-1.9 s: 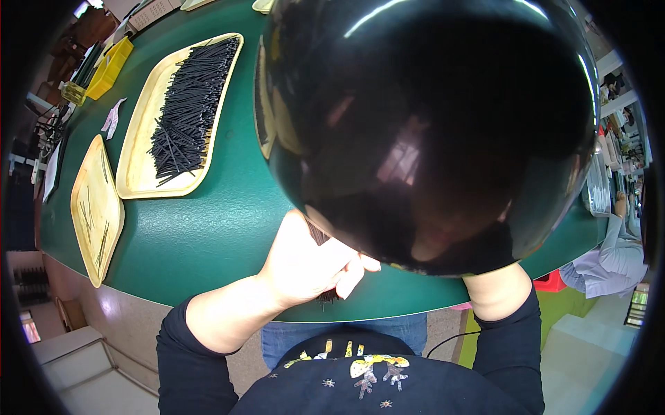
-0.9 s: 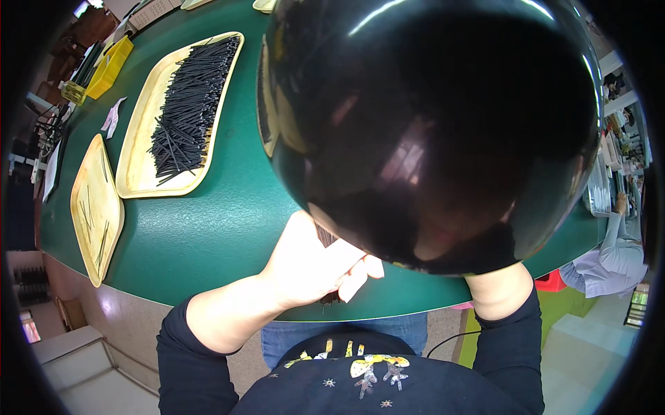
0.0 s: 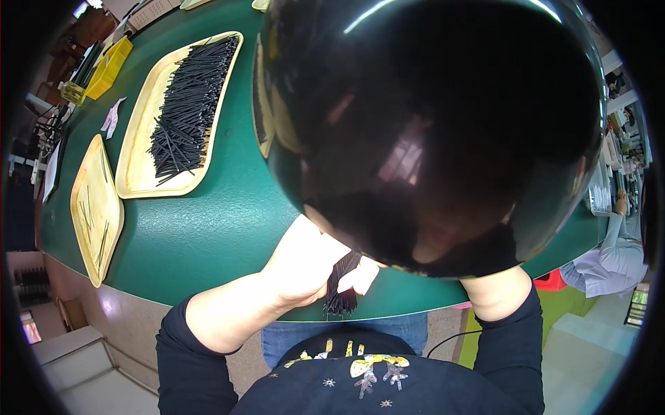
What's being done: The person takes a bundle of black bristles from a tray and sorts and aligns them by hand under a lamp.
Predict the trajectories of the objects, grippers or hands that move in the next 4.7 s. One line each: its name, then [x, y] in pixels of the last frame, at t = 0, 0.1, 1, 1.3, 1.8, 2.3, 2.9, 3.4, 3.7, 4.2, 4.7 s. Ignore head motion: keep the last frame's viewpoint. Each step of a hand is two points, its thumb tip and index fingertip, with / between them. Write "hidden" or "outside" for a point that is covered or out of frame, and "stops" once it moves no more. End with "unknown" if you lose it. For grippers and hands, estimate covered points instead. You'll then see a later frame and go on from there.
bundle of black bristles: [340, 273] [339, 272] [335, 295] [338, 272] [338, 272] [344, 277] [343, 280] [335, 293] [334, 289] [337, 275] [337, 275]
left hand: [358, 238]/[354, 263] [350, 231]/[342, 259] [364, 255]/[346, 273] [364, 240]/[365, 263] [357, 241]/[365, 261] [361, 238]/[380, 230] [366, 234]/[383, 249] [369, 247]/[363, 267] [355, 239]/[338, 262] [363, 235]/[380, 240] [351, 231]/[369, 250]
right hand: [433, 254]/[398, 159] [433, 258]/[401, 159] [430, 261]/[398, 177] [408, 252]/[388, 176] [409, 210]/[401, 131] [411, 207]/[404, 129] [415, 221]/[402, 146] [417, 261]/[391, 186] [395, 248]/[383, 187] [391, 233]/[382, 182] [399, 243]/[385, 182]

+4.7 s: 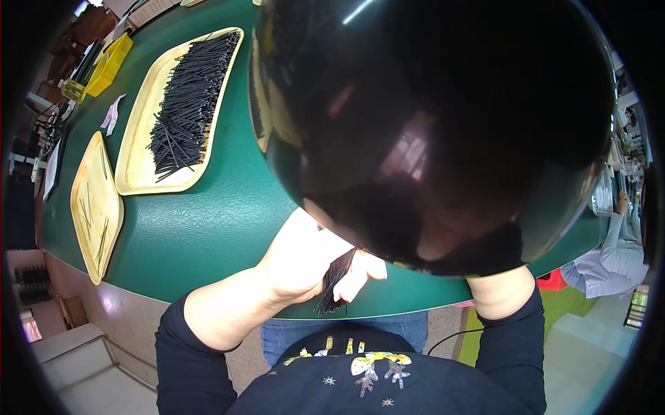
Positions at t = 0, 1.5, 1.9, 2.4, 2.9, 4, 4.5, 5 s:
bundle of black bristles: [337, 272] [335, 269] [336, 269] [328, 261] [331, 272] [335, 276] [341, 279] [278, 213]
left hand: [351, 228]/[369, 247] [350, 239]/[347, 275] [353, 235]/[364, 267] [358, 248]/[351, 279] [350, 244]/[341, 274] [366, 261]/[366, 262] [368, 261]/[372, 271] [317, 206]/[290, 135]
right hand: [400, 241]/[387, 178] [396, 241]/[409, 143] [402, 234]/[399, 164] [411, 238]/[407, 152] [402, 238]/[395, 171] [401, 177]/[390, 144] [408, 169]/[395, 154] [501, 103]/[504, 102]

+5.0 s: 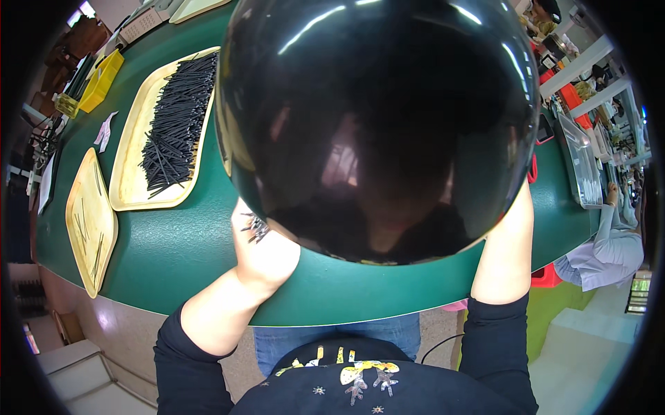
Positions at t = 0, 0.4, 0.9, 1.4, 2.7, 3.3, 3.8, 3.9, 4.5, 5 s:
bundle of black bristles: [257, 227] [315, 291] [319, 293] [314, 282] [311, 298] [313, 280] [312, 280] [311, 281] [308, 297] [309, 297]
left hand: [292, 219]/[265, 154] [336, 249]/[334, 261] [350, 254]/[346, 268] [337, 260]/[339, 271] [324, 282]/[321, 275] [340, 264]/[343, 265] [334, 260]/[336, 269] [333, 261]/[336, 273] [326, 269]/[320, 277] [331, 260]/[313, 284]
right hand: [466, 105]/[470, 104] [403, 163]/[402, 137] [372, 192]/[367, 150] [375, 203]/[369, 148] [366, 239]/[360, 190] [380, 247]/[389, 156] [374, 248]/[379, 157] [377, 250]/[376, 162] [366, 246]/[384, 148] [383, 241]/[383, 161]

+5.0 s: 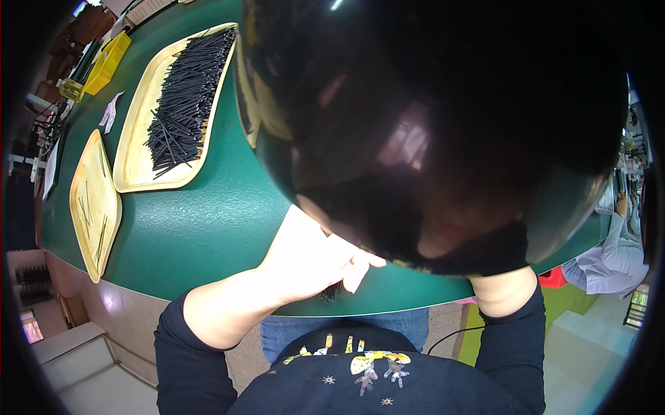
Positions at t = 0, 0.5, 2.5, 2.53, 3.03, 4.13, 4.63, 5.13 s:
bundle of black bristles: [332, 286] [333, 286] [340, 244] [338, 243] [335, 279] stops
left hand: [358, 245]/[338, 272] [366, 250]/[357, 264] [361, 252]/[354, 282] [361, 249]/[356, 278] [354, 245]/[343, 270] [353, 231]/[343, 262] [350, 232]/[330, 263] [365, 234]/[344, 267]
right hand: [417, 228]/[420, 142] [395, 237]/[398, 164] [397, 257]/[385, 191] [393, 251]/[385, 185] [400, 222]/[407, 144] [400, 223]/[416, 132] [407, 213]/[422, 123] [392, 232]/[412, 143]

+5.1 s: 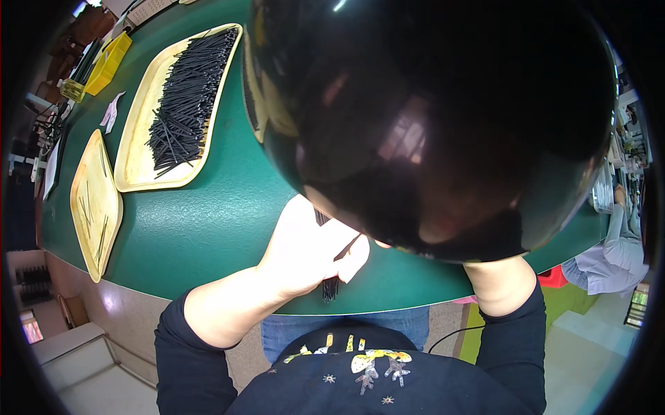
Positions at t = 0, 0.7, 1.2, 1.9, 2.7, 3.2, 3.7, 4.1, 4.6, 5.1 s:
bundle of black bristles: [330, 280] [332, 284] [335, 284] [337, 273] [341, 260] [309, 210] [333, 239] [335, 283] [339, 271] [339, 270]
left hand: [362, 233]/[341, 266] [364, 235]/[350, 263] [366, 225]/[357, 251] [364, 235]/[379, 251] [350, 220]/[361, 222] [342, 206]/[349, 212] [364, 245]/[340, 271] [365, 242]/[360, 258] [364, 231]/[384, 233] [354, 242]/[362, 268]
right hand: [389, 232]/[408, 145] [418, 251]/[399, 179] [394, 229]/[393, 222] [411, 225]/[404, 214] [417, 237]/[402, 221] [442, 195]/[414, 154] [389, 223]/[385, 175] [400, 229]/[399, 192] [415, 228]/[417, 175] [403, 202]/[404, 190]

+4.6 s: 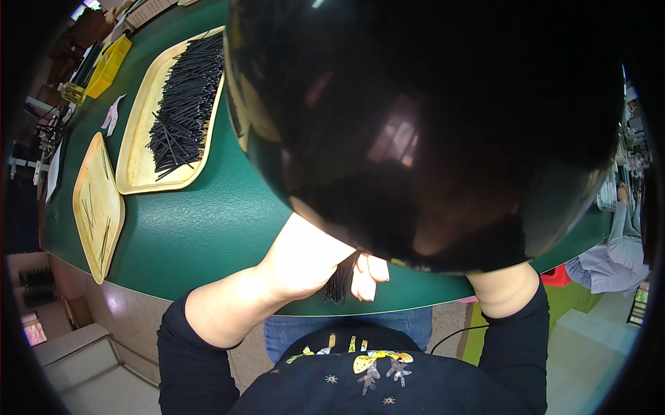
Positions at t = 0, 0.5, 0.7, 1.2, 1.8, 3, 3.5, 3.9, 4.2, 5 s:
left hand: [367, 233]/[388, 235] [358, 243]/[365, 270] [368, 238]/[375, 260] [361, 237]/[373, 251] [363, 248]/[375, 259] [355, 254]/[330, 252] [358, 229]/[355, 260] [362, 228]/[351, 260] [363, 225]/[355, 258] [357, 232]/[364, 257]
right hand: [419, 229]/[422, 176] [408, 203]/[408, 191] [405, 224]/[403, 199] [400, 222]/[400, 218] [412, 234]/[402, 188] [410, 219]/[439, 141] [414, 222]/[437, 135] [411, 208]/[447, 125] [418, 214]/[440, 126] [420, 238]/[406, 209]

